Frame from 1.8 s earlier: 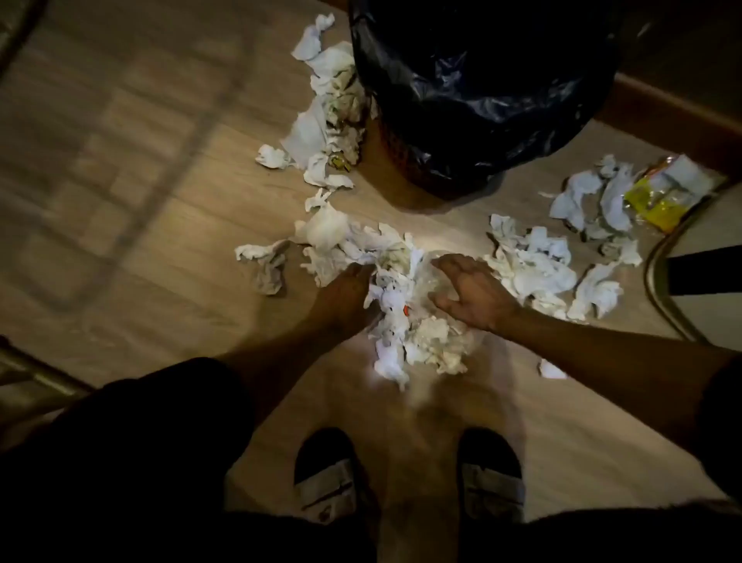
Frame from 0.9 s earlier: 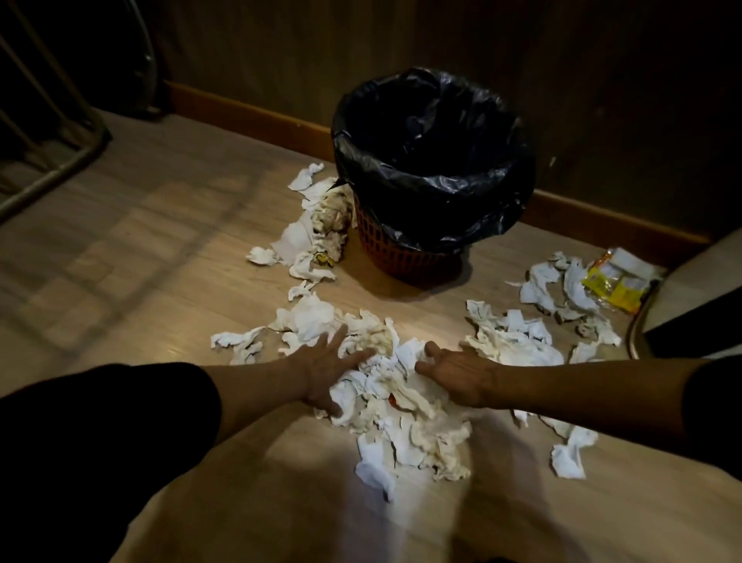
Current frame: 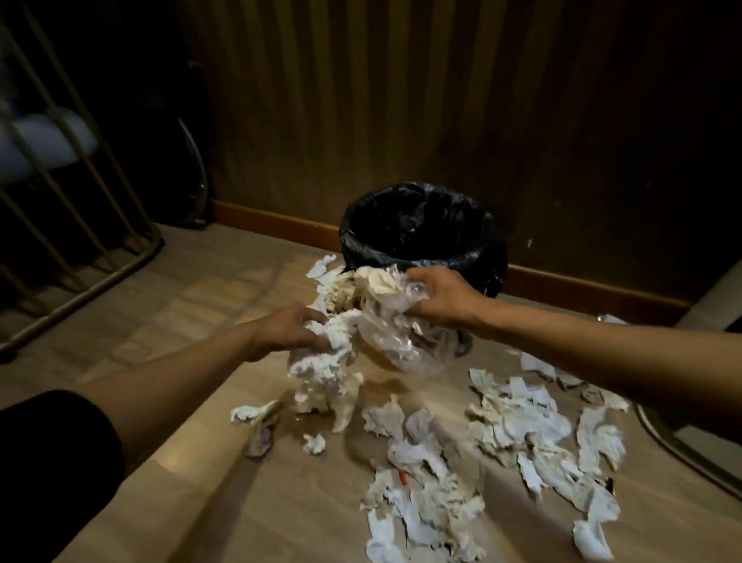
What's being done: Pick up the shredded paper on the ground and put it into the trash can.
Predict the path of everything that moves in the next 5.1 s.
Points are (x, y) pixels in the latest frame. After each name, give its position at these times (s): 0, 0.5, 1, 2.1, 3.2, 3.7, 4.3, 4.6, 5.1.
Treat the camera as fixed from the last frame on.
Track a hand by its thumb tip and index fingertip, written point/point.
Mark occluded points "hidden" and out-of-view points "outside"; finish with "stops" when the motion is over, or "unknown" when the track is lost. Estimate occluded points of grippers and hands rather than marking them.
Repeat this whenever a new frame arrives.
wad of crumpled white tissues: (325, 360) (378, 185) (399, 252) hidden hidden hidden hidden hidden hidden
clear plastic bag with tissue: (397, 316) (446, 181) (434, 253) (434, 253) hidden hidden hidden hidden hidden
bunch of white tissue scraps: (310, 323) (310, 323) (310, 323) (310, 323) (310, 323) (310, 323) (296, 355) (302, 353) (304, 378)
small bunch of twisted white tissues: (321, 267) (321, 267) (321, 267) (321, 267) (321, 267) (318, 270) (308, 309) (323, 321) (299, 316)
left hand: (333, 348)/(331, 331) (393, 166)/(358, 156) (400, 220)/(395, 214) (281, 365)/(279, 350) (290, 345)/(278, 327) (292, 350)/(282, 333) (266, 344)/(265, 336) (300, 356)/(293, 336) (274, 383)/(284, 367)
right hand: (393, 309)/(394, 292) (454, 194)/(462, 196) (470, 210)/(470, 211) (330, 330)/(334, 321) (320, 285)/(328, 279) (313, 284)/(319, 284) (299, 321)/(310, 335) (321, 300)/(335, 305) (310, 357)/(310, 344)

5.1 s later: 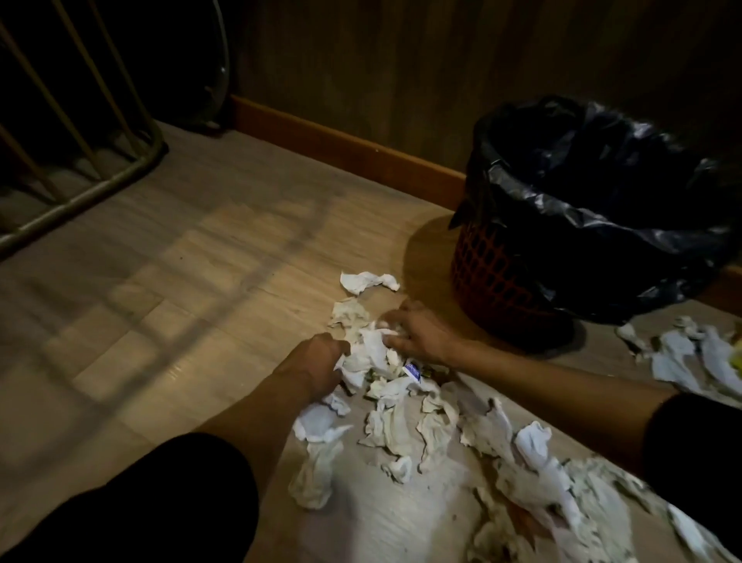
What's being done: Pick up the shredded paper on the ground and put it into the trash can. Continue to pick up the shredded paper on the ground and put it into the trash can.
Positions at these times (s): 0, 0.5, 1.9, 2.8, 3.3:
bunch of white tissue scraps: (362, 358) (339, 359) (517, 110) (590, 209) (590, 209)
small bunch of twisted white tissues: (369, 282) (363, 299) (656, 120) (611, 212) (611, 212)
left hand: (339, 371)/(348, 349) (324, 371)/(312, 354) (566, 62)/(561, 85) (565, 172)/(569, 154) (364, 289)/(359, 279)
right hand: (384, 340)/(380, 320) (383, 300)/(366, 281) (709, 132)/(692, 115) (687, 146)/(679, 122) (478, 217)/(467, 203)

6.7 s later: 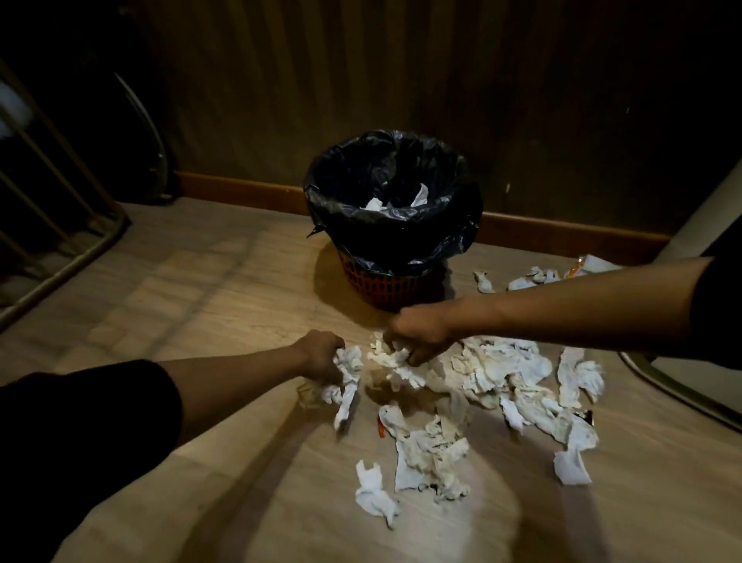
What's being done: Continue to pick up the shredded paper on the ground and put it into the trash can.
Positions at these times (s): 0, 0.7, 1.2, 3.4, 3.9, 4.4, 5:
handful of torn white paper: (339, 381) (342, 184) (376, 166) (364, 201) stops
handful of torn white paper: (397, 362) (406, 175) (416, 162) (408, 198) stops
large bundle of crumpled tissues: (504, 374) (504, 374) (504, 374) (504, 374) (501, 378) (496, 386) (527, 382)
left hand: (344, 381)/(340, 349) (342, 182)/(330, 163) (374, 155)/(360, 123) (345, 423)/(329, 422) (377, 462)/(388, 449) (378, 466)/(386, 461) (469, 430)/(473, 403)
right hand: (407, 355)/(392, 344) (404, 168)/(409, 158) (421, 134)/(438, 135) unknown

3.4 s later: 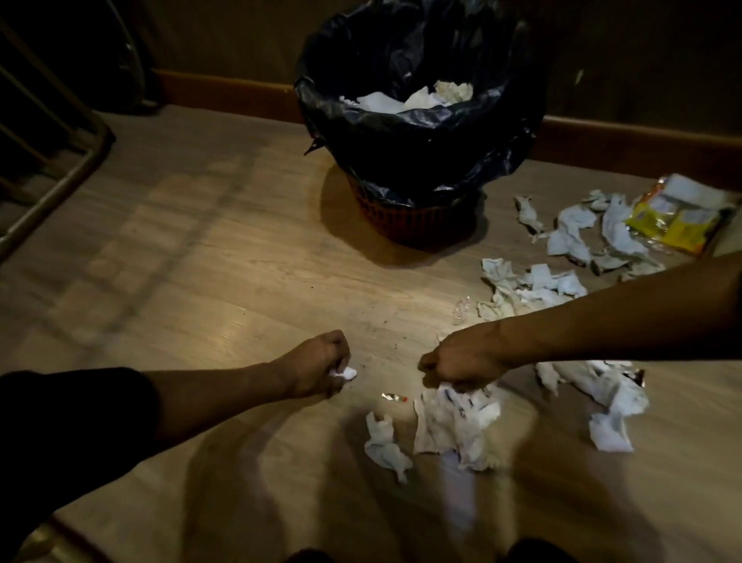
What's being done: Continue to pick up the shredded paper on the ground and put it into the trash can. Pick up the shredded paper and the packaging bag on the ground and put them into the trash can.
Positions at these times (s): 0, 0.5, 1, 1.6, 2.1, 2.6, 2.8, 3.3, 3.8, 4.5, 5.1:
large bundle of crumpled tissues: (533, 296) (535, 321) (536, 349) (559, 344) (554, 332) (569, 354) (577, 345) (612, 231) (552, 15) (418, 92) (418, 92)
left hand: (354, 376)/(338, 373) (389, 421)/(401, 407) (390, 424)/(399, 418) (495, 391)/(502, 359) (515, 350)/(523, 298) (525, 358)/(556, 330) (517, 354)/(529, 334) (566, 240)/(565, 213) (524, 7)/outside (377, 52)/outside (502, 123)/(514, 77)

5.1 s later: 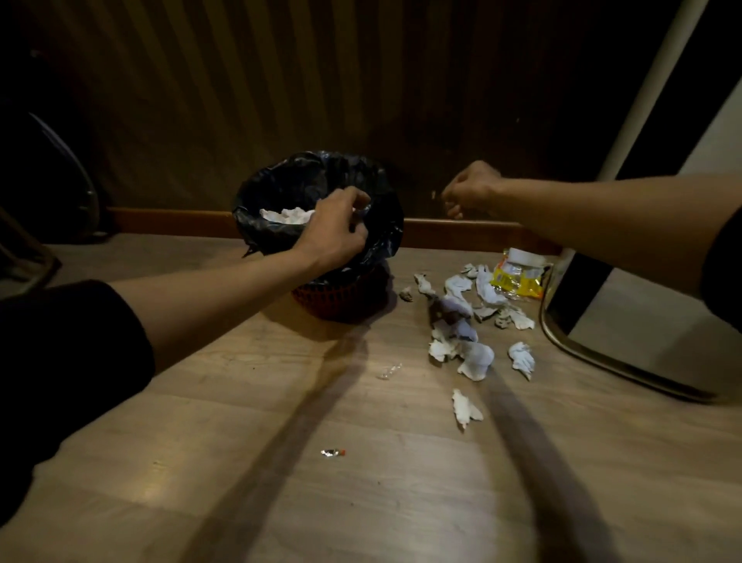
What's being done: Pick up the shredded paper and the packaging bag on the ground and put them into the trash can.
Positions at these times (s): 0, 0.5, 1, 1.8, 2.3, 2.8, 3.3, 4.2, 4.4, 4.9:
clump of white paper scraps: (458, 291) (458, 291) (458, 291) (452, 300) (445, 327) (428, 366) (435, 382) (411, 334) (417, 295) (309, 161)
yellow packaging bag: (521, 274) (521, 274) (524, 261) (505, 277) (481, 292) (471, 359) (470, 371) (501, 300) (483, 262) (417, 153)
left hand: (361, 223)/(365, 199) (426, 303)/(426, 283) (435, 301)/(427, 284) (452, 307)/(438, 287) (440, 344)/(432, 332) (407, 368)/(403, 366) (446, 381)/(440, 334) (411, 328)/(402, 318) (414, 292)/(406, 279) (301, 164)/(293, 150)
right hand: (450, 196)/(446, 196) (492, 270)/(503, 259) (477, 265)/(500, 249) (468, 283)/(474, 270) (450, 312)/(452, 294) (474, 329)/(485, 325) (475, 379)/(472, 332) (504, 298)/(505, 290) (485, 262)/(489, 252) (419, 151)/(426, 147)

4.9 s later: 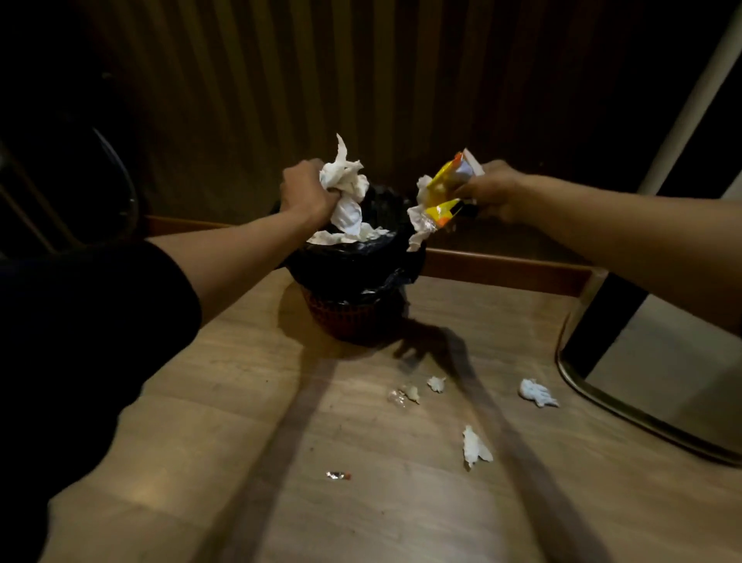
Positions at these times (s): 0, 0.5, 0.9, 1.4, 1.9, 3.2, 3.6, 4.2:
clump of white paper scraps: (344, 188) (334, 232) hidden hidden hidden hidden hidden hidden
yellow packaging bag: (448, 189) (390, 161) (332, 230) stops
crumpled white tissue piece: (537, 394) (537, 394) (537, 394) (537, 394) (537, 394) (462, 434) (450, 404) (469, 400)
pointed white tissue piece: (474, 447) (474, 447) (474, 447) (474, 447) (474, 447) (483, 444) (460, 412) (479, 409)
clear wrapper with paper scrap: (403, 396) (403, 396) (403, 396) (403, 396) (403, 396) (366, 412) (333, 477) (356, 462)
left hand: (337, 191)/(330, 178) (324, 214)/(319, 190) (275, 241)/(274, 226) (324, 291)/(327, 289) (383, 372)/(388, 343) (362, 408)/(360, 405) (330, 472)/(324, 465) (351, 454)/(351, 449)
right hand: (448, 187)/(454, 184) (398, 169)/(418, 160) (362, 174)/(373, 169) (438, 227)/(440, 230) (516, 365)/(515, 359) (469, 436)/(456, 428) (441, 396)/(434, 394) (460, 394)/(457, 392)

